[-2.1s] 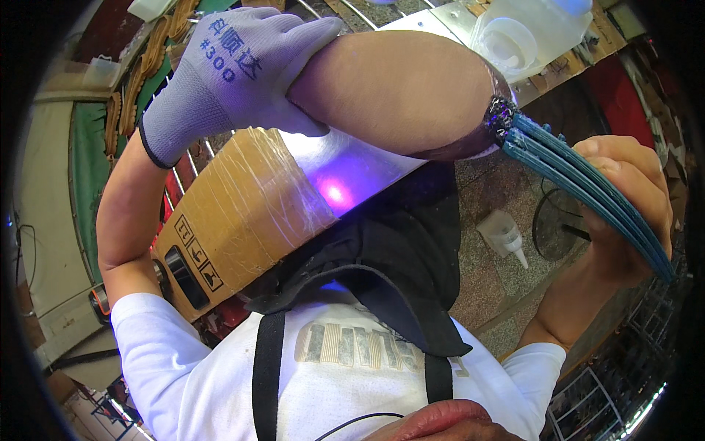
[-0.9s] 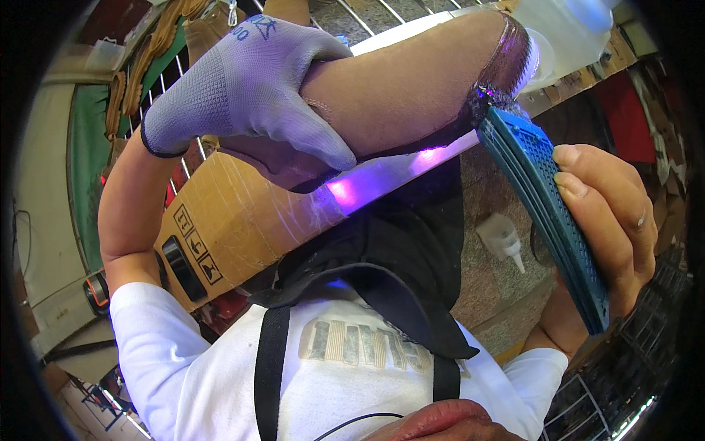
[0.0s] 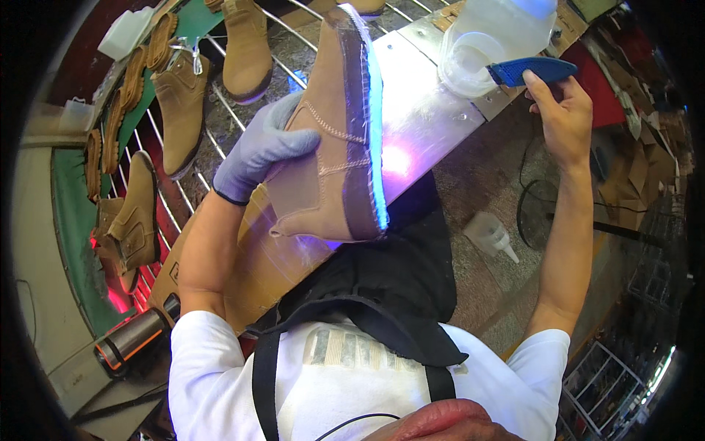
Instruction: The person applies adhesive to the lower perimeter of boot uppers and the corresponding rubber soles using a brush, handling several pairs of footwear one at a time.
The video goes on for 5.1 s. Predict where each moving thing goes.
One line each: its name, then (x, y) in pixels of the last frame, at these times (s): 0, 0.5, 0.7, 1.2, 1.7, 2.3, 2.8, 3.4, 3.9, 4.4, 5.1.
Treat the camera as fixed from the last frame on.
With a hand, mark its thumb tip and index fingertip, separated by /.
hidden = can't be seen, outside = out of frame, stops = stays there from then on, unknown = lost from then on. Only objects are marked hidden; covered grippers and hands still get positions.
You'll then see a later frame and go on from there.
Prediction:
tan suede boot upper: (331, 143) (325, 158) (321, 168) (315, 178) (311, 182) (305, 190) (303, 191) (296, 179) (302, 180) (290, 186) (284, 186)
blue glue brush: (531, 71) (504, 59) (506, 70) (466, 110) (442, 104) (393, 198) (356, 255) (402, 209) (404, 206) (392, 227) (389, 232)
left hand: (318, 135)/(333, 99) (298, 131)/(327, 108) (302, 143)/(328, 116) (299, 160)/(331, 129) (295, 166)/(327, 134) (290, 164)/(318, 134) (286, 160)/(311, 136) (270, 134)/(300, 109) (273, 147)/(295, 110) (269, 134)/(281, 107) (258, 131)/(267, 107)
right hand: (529, 72)/(528, 73) (502, 57)/(504, 64) (520, 70)/(513, 71) (468, 125)/(470, 100) (442, 126)/(440, 96) (386, 202)/(387, 175) (363, 256)/(349, 235) (402, 229)/(407, 201) (392, 212)/(399, 188) (384, 240)/(379, 212) (384, 247)/(373, 226)

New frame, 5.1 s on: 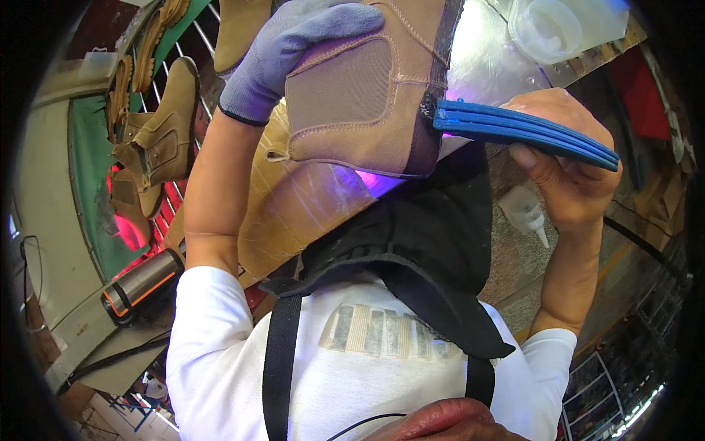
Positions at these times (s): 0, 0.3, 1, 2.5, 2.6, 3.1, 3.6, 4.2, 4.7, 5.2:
tan suede boot upper: (374, 86) (365, 87) (355, 71) outside outside outside outside outside (417, 44) (566, 363)
blue glue brush: (523, 129) (521, 144) (533, 189) (528, 137) (588, 121) (587, 95) (543, 64) (536, 59) (532, 80) (532, 80)
left hand: (368, 16)/(365, 8) (366, 9)/(378, 9) outside outside outside outside/(390, 0) outside/(405, 5) outside (305, 2)/outside (576, 286)/(583, 267)
right hand: (510, 148)/(513, 117) (512, 169)/(509, 126) (532, 198)/(520, 133) (543, 145)/(548, 109) (577, 128)/(592, 99) (598, 109)/(584, 93) (562, 72)/(543, 79) (566, 76)/(540, 81) (425, 308)/(412, 346) (503, 375)/(525, 388)

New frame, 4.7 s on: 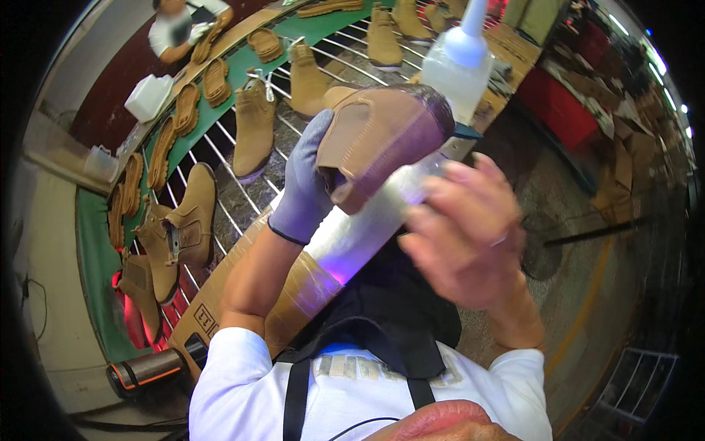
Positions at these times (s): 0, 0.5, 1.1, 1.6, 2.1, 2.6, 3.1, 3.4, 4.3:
tan suede boot upper: (380, 138) (548, 263) (581, 117) (513, 48) (499, 46) stops
tan rubber sole: (216, 83) (216, 83) (216, 83) (216, 83) (216, 83) (216, 82) (218, 84) (220, 84) (569, 159)
left hand: (327, 116)/(352, 103) (521, 220)/(525, 215) (470, 224)/(479, 201) (450, 180)/(452, 166) (276, 46)/(275, 42) (225, 103)/(217, 98) (190, 92)/(193, 82) (171, 144)/(168, 132) (459, 256)/(477, 236)
right hand: (426, 229)/(424, 219) (515, 303)/(532, 285) (601, 139)/(608, 144) (536, 57)/(545, 62) (549, 93)/(555, 96) (498, 253)/(498, 251) (467, 250)/(470, 248) (432, 240)/(435, 229) (568, 193)/(558, 172)

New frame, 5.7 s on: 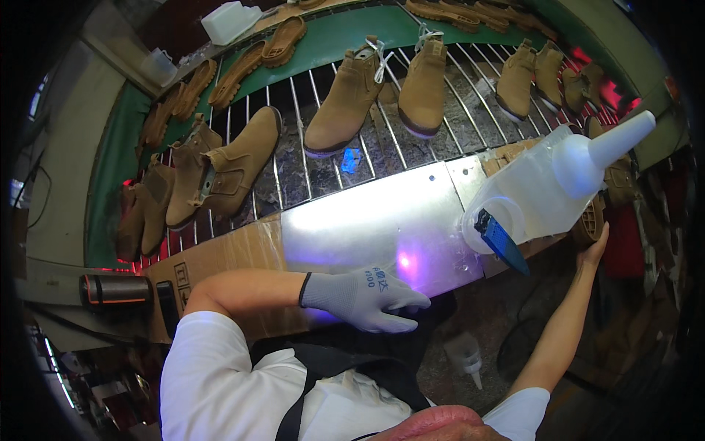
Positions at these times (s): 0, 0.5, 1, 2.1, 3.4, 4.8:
tan boot upper with white string: (424, 88) (424, 88) (426, 99) (455, 401) (627, 167) hidden
left hand: (408, 328)/(423, 304) (427, 241)/(433, 227) (451, 62)/(431, 42) (420, 420)/(448, 404) (496, 334)/(509, 321) (296, 64)/(291, 56)
right hand: (607, 224)/(594, 211) (564, 280)/(554, 276) (430, 345)/(431, 343) (451, 426)/(500, 402) (630, 169)/(636, 173) (415, 401)/(412, 402)

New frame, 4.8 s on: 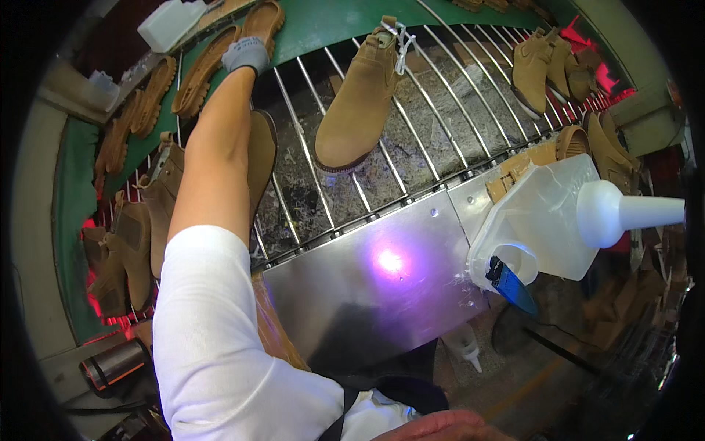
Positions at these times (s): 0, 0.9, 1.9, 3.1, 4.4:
tan rubber sole: (261, 29) (284, 34) (582, 360) (600, 261) (600, 261)
tan suede boot upper: (260, 154) (260, 154) (260, 154) (260, 154) (252, 170)
left hand: (263, 56)/(255, 47) (298, 49)/(290, 42) (419, 400)/(439, 403) (371, 414)/(376, 405) (236, 159)/(222, 114)
right hand: (424, 389)/(421, 390) (419, 368)/(417, 368) (551, 359)/(564, 343) (409, 363)/(410, 360) (406, 362)/(408, 360)

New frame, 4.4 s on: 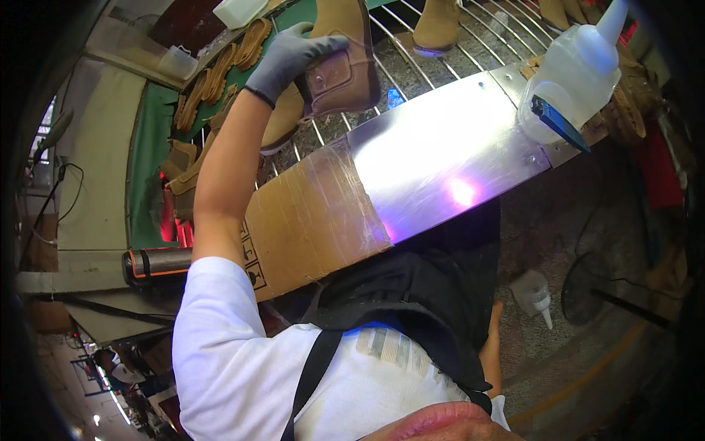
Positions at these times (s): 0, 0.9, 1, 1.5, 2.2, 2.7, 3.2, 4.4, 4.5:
blue glue brush: (560, 123) (560, 123) (560, 123) (579, 130) (478, 130) (555, 138) (558, 102) (482, 152) (474, 148)
tan suede boot upper: (342, 61) (330, 88) (330, 115) (332, 92) (322, 119) (357, 160) (372, 166) (366, 164) (363, 164)
left hand: (333, 46)/(316, 33) (363, 145)/(352, 119) (354, 151)/(344, 127) (342, 151)/(345, 123) (332, 158)/(333, 133) (376, 137)/(375, 110) (361, 158)/(366, 143) (352, 152)/(352, 134) (350, 156)/(349, 140)
right hand: (481, 299)/(482, 299) (536, 153)/(534, 158) (559, 137)/(551, 145) (590, 136)/(578, 133) (493, 139)/(490, 118) (565, 147)/(559, 142) (558, 107)/(564, 110) (495, 160)/(488, 153) (485, 158)/(480, 152)

